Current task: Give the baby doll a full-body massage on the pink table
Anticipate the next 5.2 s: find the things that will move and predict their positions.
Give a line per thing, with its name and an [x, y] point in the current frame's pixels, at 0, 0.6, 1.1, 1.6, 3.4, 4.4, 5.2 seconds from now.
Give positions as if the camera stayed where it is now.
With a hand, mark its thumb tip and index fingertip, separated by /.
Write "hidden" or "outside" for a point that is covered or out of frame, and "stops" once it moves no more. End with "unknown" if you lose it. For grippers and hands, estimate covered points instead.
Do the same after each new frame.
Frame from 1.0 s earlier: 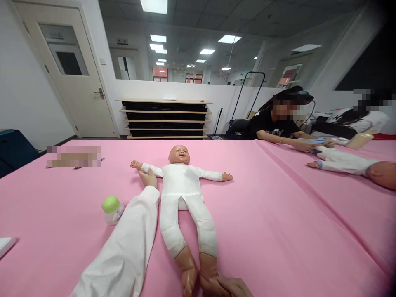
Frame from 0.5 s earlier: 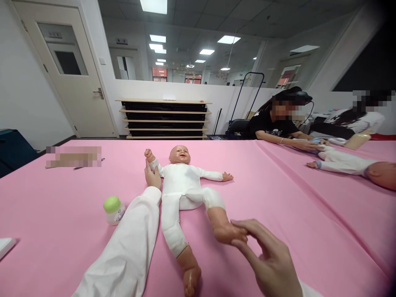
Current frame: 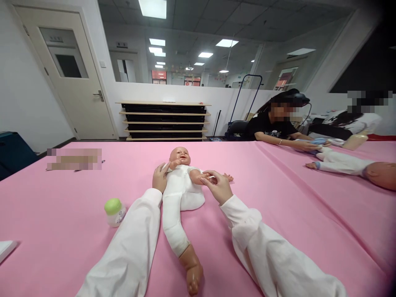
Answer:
left hand: [164, 172]/[169, 163] [160, 169]/[154, 159] [151, 170]/[141, 165] [154, 168]/[143, 162] [151, 169]/[140, 165] [161, 170]/[158, 159] [149, 171]/[138, 169]
right hand: [201, 177]/[203, 173] [215, 205]/[215, 197] unknown

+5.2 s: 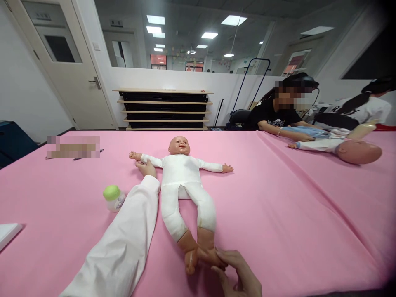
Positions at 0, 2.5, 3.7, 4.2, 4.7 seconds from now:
left hand: [147, 159]/[137, 158] [178, 273]/[189, 260] [183, 265]/[185, 252] [192, 287]/[186, 252] [178, 265]/[186, 251]

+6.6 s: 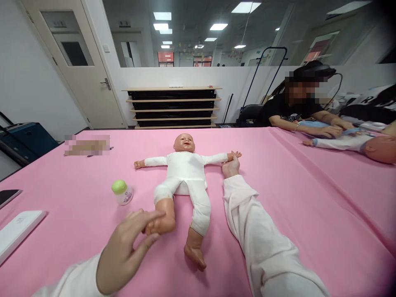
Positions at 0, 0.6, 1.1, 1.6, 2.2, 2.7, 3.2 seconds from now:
left hand: [156, 233]/[163, 215] [161, 174]/[164, 168] [161, 246]/[171, 232] [157, 232]/[166, 218] [162, 179]/[165, 171] [163, 249]/[172, 237] [154, 229]/[164, 214]
right hand: [233, 154]/[233, 149] [187, 161]/[184, 149] [232, 153]/[230, 150] [229, 151]/[236, 147] [189, 159]/[182, 152] [230, 157]/[231, 152] [232, 152]/[234, 149]

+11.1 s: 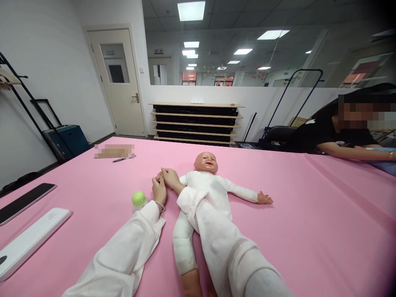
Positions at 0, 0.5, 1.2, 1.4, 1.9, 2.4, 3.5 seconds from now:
baby doll with white cloth body: [206, 196] [206, 197] [205, 205] [205, 204] [209, 209] [212, 211] [212, 211]
left hand: [162, 175]/[161, 178] [160, 176]/[163, 178] [155, 178]/[156, 178] [154, 181]/[154, 180] [178, 222]/[181, 207] outside/[197, 281] [190, 295]/[202, 269]
right hand: [161, 169]/[158, 175] [159, 172]/[160, 175] [158, 226]/[153, 216] outside/[164, 273] outside outside/[181, 287] outside/[184, 279]

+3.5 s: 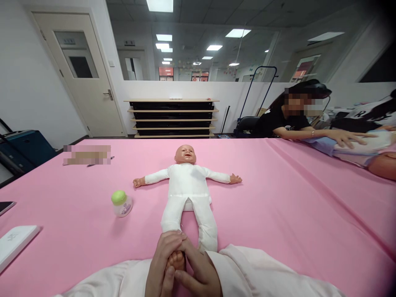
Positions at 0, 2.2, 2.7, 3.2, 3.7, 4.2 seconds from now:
left hand: [172, 266]/[182, 242] [247, 281]/[265, 254] [244, 247]/[239, 259] [248, 272]/[254, 260] [240, 246]/[242, 257] [251, 271]/[251, 263]

